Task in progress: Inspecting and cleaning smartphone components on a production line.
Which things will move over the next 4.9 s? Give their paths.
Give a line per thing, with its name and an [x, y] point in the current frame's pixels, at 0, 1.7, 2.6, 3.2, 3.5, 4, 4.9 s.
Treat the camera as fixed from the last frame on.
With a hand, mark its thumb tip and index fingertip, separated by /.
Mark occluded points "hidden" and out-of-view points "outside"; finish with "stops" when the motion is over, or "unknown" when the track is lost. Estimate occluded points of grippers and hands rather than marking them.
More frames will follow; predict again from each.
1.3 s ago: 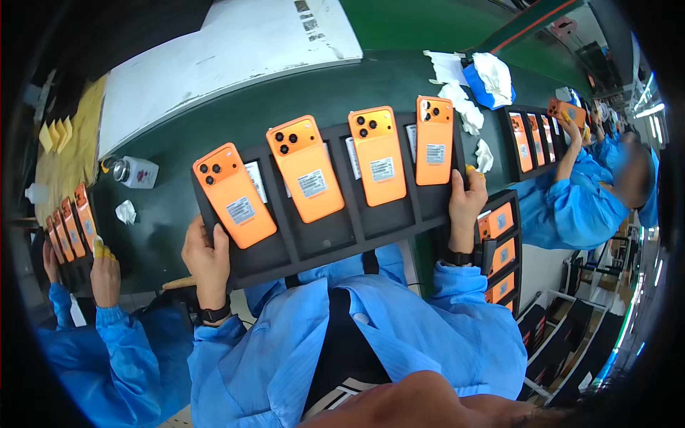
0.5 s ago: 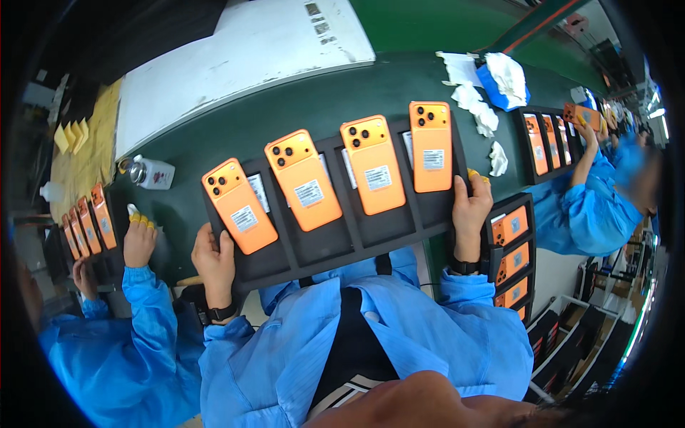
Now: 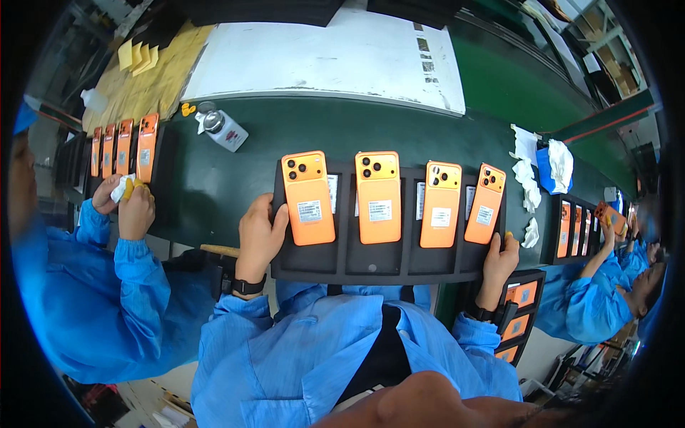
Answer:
black foam tray of orange phones: [394, 223] [392, 210] [442, 88] [469, 80] [488, 73] [504, 76] [547, 99]
left hand: [284, 206]/[274, 196] [254, 187]/[261, 181] [340, 82]/[352, 82] [386, 113]/[387, 112] [377, 134]/[377, 129] [380, 144]/[383, 139] [395, 154]/[398, 150]
right hand: [498, 234]/[506, 232] [495, 201]/[504, 197] [382, 172]/[389, 143] [407, 134]/[415, 112] [433, 106]/[442, 89] [457, 92]/[466, 80] outside

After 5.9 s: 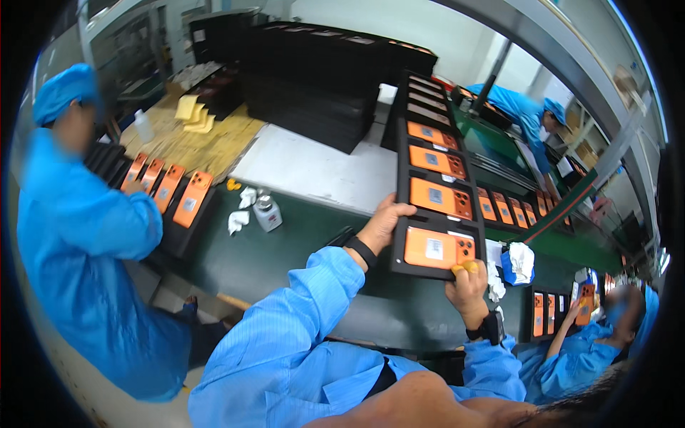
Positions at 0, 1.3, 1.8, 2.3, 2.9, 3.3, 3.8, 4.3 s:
black foam tray of orange phones: [437, 193] [400, 292] [383, 306] stops
orange smartphone: [441, 199] [419, 304] [409, 309] [413, 301] [409, 302] stops
orange smartphone: [439, 249] [449, 328] [448, 319] [447, 313] [463, 317] [441, 302] [415, 307] [412, 307]
left hand: [414, 209]/[414, 193] [367, 323]/[367, 304] [365, 344]/[354, 330] [412, 330]/[419, 298] [404, 314]/[413, 270] [394, 309]/[400, 274] [406, 308]/[410, 278] [395, 307]/[404, 286]
right hand: [454, 276]/[456, 268] [468, 326]/[474, 312] [464, 310]/[463, 296] [429, 323]/[447, 310] [464, 317]/[466, 318] [450, 304]/[450, 309] [416, 306]/[419, 312] [413, 310]/[414, 300]

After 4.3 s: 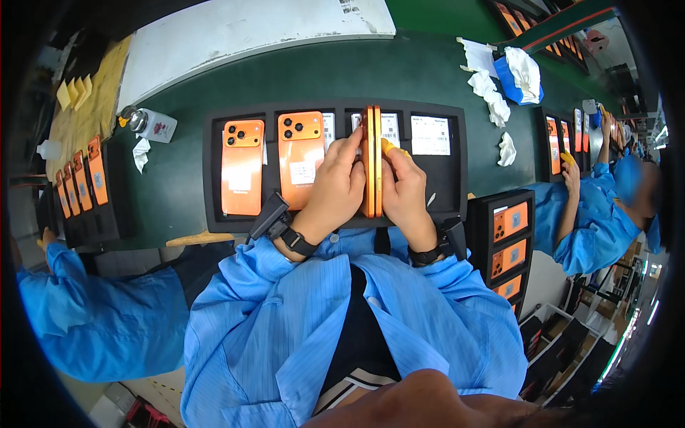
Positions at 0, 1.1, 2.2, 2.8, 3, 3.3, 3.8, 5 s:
orange smartphone: [369, 162] [371, 163] [381, 166] [381, 145] [384, 132] [384, 136] [379, 147] [379, 150]
orange smartphone: [378, 162] [379, 162] [394, 165] [394, 148] [396, 133] [396, 137] [386, 148] [387, 150]
left hand: [357, 163]/[359, 129] [359, 162]/[362, 130] [363, 189]/[359, 146] [368, 147]/[360, 104] [369, 137]/[363, 96] [368, 139]/[364, 100] [362, 164]/[376, 123] [366, 164]/[373, 125]
right hand: [384, 160]/[381, 145] [384, 160]/[383, 144] [391, 186]/[404, 154] [394, 148]/[398, 117] [393, 137]/[396, 107] [392, 138]/[396, 109] [395, 154]/[394, 128] [392, 155]/[392, 130]

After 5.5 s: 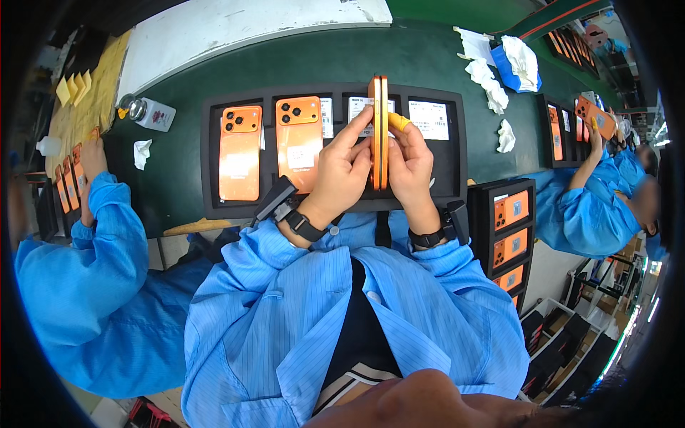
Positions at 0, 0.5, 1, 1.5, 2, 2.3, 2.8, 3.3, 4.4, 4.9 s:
orange smartphone: [377, 134] [370, 132] [361, 134] [379, 131] [384, 129] [380, 132] [383, 131] [383, 133] [381, 135] [374, 132]
small white wiping cloth: [505, 137] [505, 137] [505, 137] [495, 129] [384, 156] [384, 134] [384, 166] [383, 153] [466, 81] [490, 138]
left hand: [367, 149]/[370, 109] [383, 179]/[365, 117] [378, 180]/[353, 121] [388, 176]/[365, 128] [386, 179]/[368, 135] [385, 180]/[366, 135] [386, 183]/[368, 135] [385, 183]/[367, 137] [383, 181]/[368, 138] [376, 177]/[362, 134]
right hand: [390, 137]/[389, 115] [385, 138]/[383, 117] [478, 137]/[483, 128] [501, 138]/[501, 129] [399, 165]/[384, 148] [401, 150]/[387, 133] [402, 173]/[387, 161] [398, 162]/[385, 149] [471, 97]/[467, 85] [446, 126]/[455, 111]

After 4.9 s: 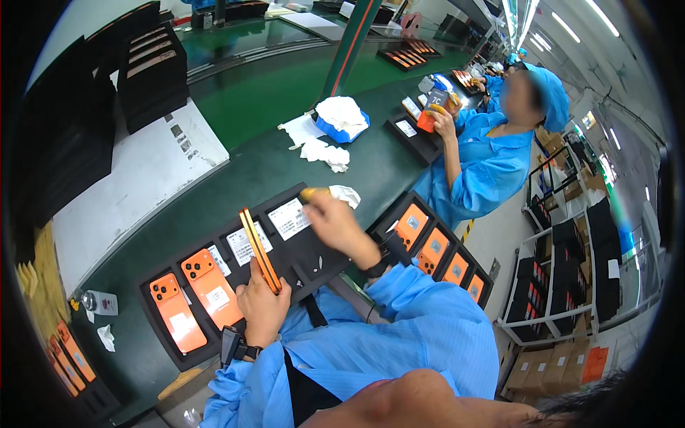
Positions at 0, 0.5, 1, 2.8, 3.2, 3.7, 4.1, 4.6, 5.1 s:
orange smartphone: [258, 251] [261, 244] [245, 226] [260, 255] [256, 259] [255, 256] [255, 256] [263, 252] [264, 251]
orange smartphone: [264, 248] [267, 241] [251, 223] [267, 251] [263, 256] [261, 253] [262, 252] [269, 248] [271, 247]
small white wiping cloth: [345, 196] [345, 196] [345, 196] [345, 196] [340, 195] [339, 189] [344, 189] [278, 260] [272, 272]
left hand: [281, 283]/[251, 258] [280, 279]/[250, 237] [262, 258]/[239, 223] [284, 267]/[253, 223] [288, 275]/[252, 227] [286, 273]/[251, 227] [286, 274]/[250, 228] [290, 271]/[255, 225] [292, 273]/[258, 226]
right hand: [304, 213]/[306, 197] [256, 242]/[258, 242] [256, 253]/[252, 224] [276, 273]/[273, 236] [344, 200]/[346, 186] [347, 199]/[340, 193] [353, 197]/[345, 192] [302, 254]/[278, 252] [294, 267]/[271, 263]

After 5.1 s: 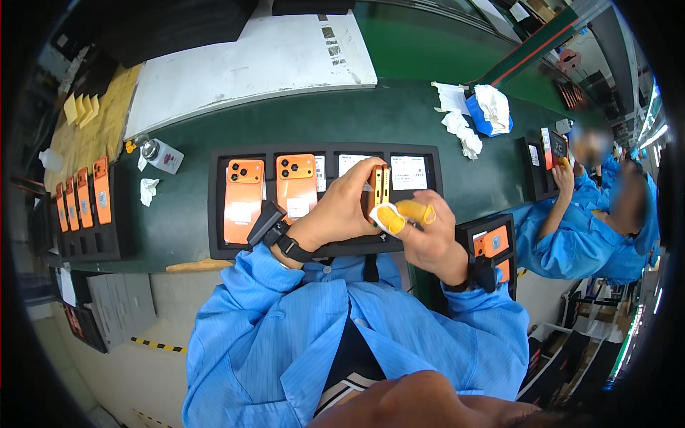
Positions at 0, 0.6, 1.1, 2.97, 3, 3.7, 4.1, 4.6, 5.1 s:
orange smartphone: [377, 190] [377, 199] [376, 195] [376, 203] [376, 203] [378, 196] [385, 189] [357, 176] [358, 177]
orange smartphone: [385, 190] [387, 199] [384, 194] [384, 203] [384, 203] [393, 193] [450, 178] [409, 172] [409, 173]
small white wiping cloth: [383, 217] [387, 170] [380, 218] [469, 181] [469, 181] [472, 188] stops
left hand: [388, 225]/[386, 164] [387, 224]/[386, 166] [385, 221]/[384, 164] [389, 228]/[388, 172] [389, 228]/[388, 172] [391, 229]/[389, 164] [393, 204]/[419, 181] [349, 193]/[381, 183] [217, 213]/[208, 186]
right hand: [400, 223]/[386, 208] [399, 194]/[386, 175] [395, 222]/[381, 205] [470, 187]/[474, 175] [470, 186]/[475, 174] [393, 188]/[387, 179] [469, 188]/[463, 174] [408, 212]/[410, 194] [427, 203]/[425, 181]

